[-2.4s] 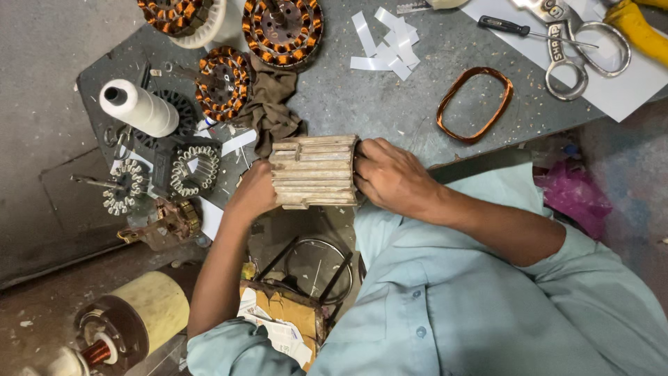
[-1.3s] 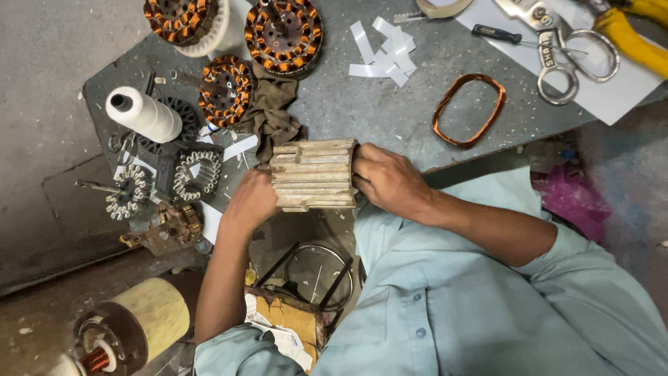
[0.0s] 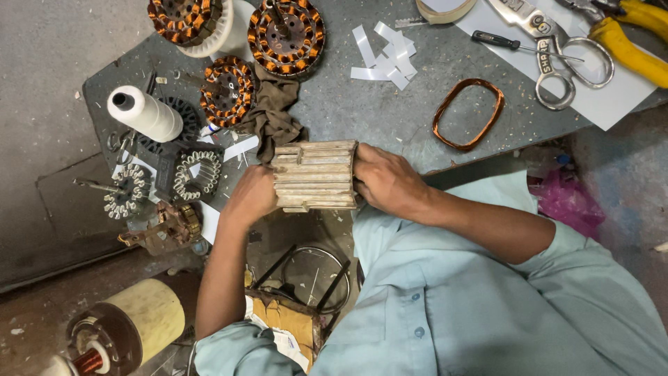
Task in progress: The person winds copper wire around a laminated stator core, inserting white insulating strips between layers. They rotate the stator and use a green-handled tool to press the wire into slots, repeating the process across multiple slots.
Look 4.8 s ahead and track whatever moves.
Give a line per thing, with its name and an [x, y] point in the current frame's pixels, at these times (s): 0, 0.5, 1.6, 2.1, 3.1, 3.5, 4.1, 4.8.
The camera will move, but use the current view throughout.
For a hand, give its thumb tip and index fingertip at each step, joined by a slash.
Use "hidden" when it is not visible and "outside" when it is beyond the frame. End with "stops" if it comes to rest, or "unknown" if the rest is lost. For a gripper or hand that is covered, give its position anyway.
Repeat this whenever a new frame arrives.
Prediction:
left hand: [282, 191]/[282, 185] [302, 187]/[304, 166] [281, 193]/[280, 189] [274, 196]/[277, 187] [298, 189]/[300, 170] [283, 190]/[285, 186] [281, 196]/[281, 190] [291, 199]/[286, 187]

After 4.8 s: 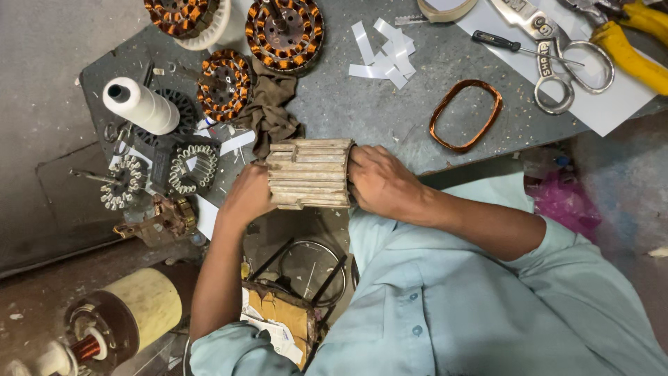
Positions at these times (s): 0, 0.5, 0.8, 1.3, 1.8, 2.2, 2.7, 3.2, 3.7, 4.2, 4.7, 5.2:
left hand: [287, 195]/[283, 182] [285, 185]/[291, 168] [296, 180]/[296, 157] [296, 189]/[298, 172] [286, 183]/[283, 179] [282, 190]/[282, 183] [284, 189]/[283, 180] [293, 181]/[299, 166] [295, 189]/[297, 162] [273, 185]/[283, 177] [289, 189]/[287, 180] [278, 188]/[286, 178]

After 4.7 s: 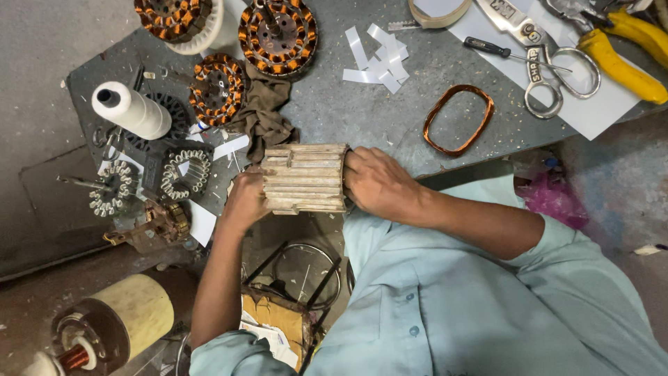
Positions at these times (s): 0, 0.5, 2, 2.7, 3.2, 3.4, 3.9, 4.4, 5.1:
green-handled screwdriver: hidden hidden hidden hidden hidden hidden hidden [633, 55] [497, 180]
left hand: [284, 193]/[281, 184] [272, 192]/[280, 182] [279, 198]/[280, 185] [277, 202]/[279, 178] [287, 197]/[281, 180] [283, 191]/[281, 178] [283, 189]/[282, 174] [285, 192]/[283, 176] [277, 194]/[268, 180]
right hand: [348, 189]/[352, 182] [347, 185]/[344, 179] [346, 189]/[346, 179] [346, 190]/[349, 183] [384, 170]/[382, 163] [573, 26]/[567, 30] outside [650, 122]/[646, 101] [483, 204]/[476, 181]

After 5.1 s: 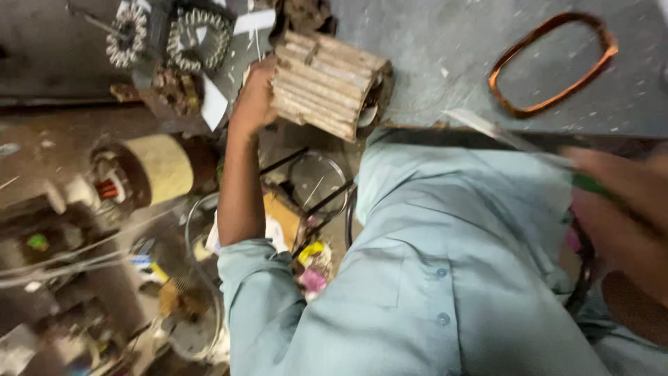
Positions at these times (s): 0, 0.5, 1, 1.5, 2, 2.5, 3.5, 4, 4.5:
ribbed metal stator housing: [329, 86] [298, 88] [291, 92] [292, 96] [310, 91] [327, 77] [331, 71] [339, 80] [344, 80]
green-handled screwdriver: [558, 165] hidden hidden hidden [438, 223] hidden hidden hidden [471, 130]
left hand: [300, 96]/[293, 75] [272, 97]/[266, 77] [275, 101]/[266, 77] [268, 108]/[246, 74] [289, 96]/[283, 76] [304, 85]/[300, 71] [305, 88]/[304, 67] [312, 94]/[313, 79] [306, 91]/[300, 66]
right hand: [524, 187]/[531, 157] [396, 117]/[392, 101] [391, 114]/[382, 105] [421, 130]/[411, 120] [456, 236]/[423, 212] [572, 117]/[570, 104] [272, 269]/[234, 257] outside [488, 168]/[471, 133]

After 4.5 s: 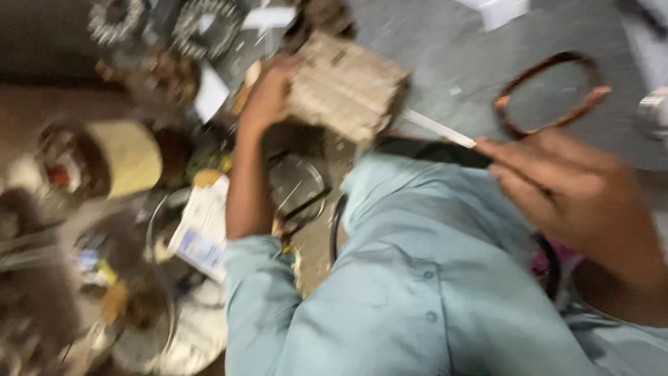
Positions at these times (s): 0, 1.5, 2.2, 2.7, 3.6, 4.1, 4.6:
ribbed metal stator housing: [344, 88] [304, 96] [299, 98] [299, 98] [298, 97] [307, 101] [306, 98]
green-handled screwdriver: [478, 146] [424, 138] [400, 121] [405, 119] [419, 129] [427, 134] hidden
left hand: [306, 94]/[303, 68] [276, 104]/[267, 68] [274, 100]/[259, 64] [275, 100]/[262, 68] [273, 101]/[267, 85] [281, 103]/[281, 79] [280, 114]/[275, 76]
right hand: [491, 182]/[478, 149] [446, 163]/[424, 136] [415, 149]/[409, 134] [419, 145]/[411, 129] [411, 127]/[407, 119] [443, 158]/[424, 135] [634, 107]/[639, 76]

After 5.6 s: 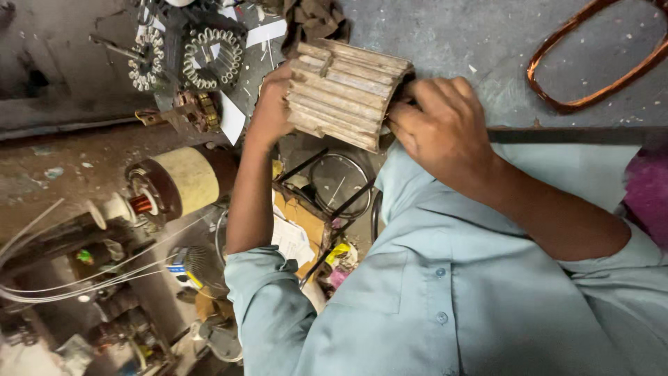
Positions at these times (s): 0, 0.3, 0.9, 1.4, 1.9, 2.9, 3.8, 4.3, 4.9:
ribbed metal stator housing: [344, 96] [338, 98] [342, 91] [346, 87] [344, 88] [348, 91] [330, 100] [336, 91] [334, 89]
left hand: [322, 102]/[320, 83] [302, 104]/[296, 80] [326, 93]/[340, 67] [319, 93]/[326, 80] [319, 99]/[322, 84] [322, 99]/[321, 87] [314, 94]/[327, 73] [315, 102]/[315, 93] [310, 89]/[311, 83]
right hand: [398, 123]/[401, 117] [402, 99]/[408, 96] [404, 121]/[402, 112] [393, 118]/[397, 109] [399, 116]/[396, 112] [396, 124]/[392, 109] [395, 135]/[398, 128] [393, 122]/[395, 118] [396, 115]/[394, 112]

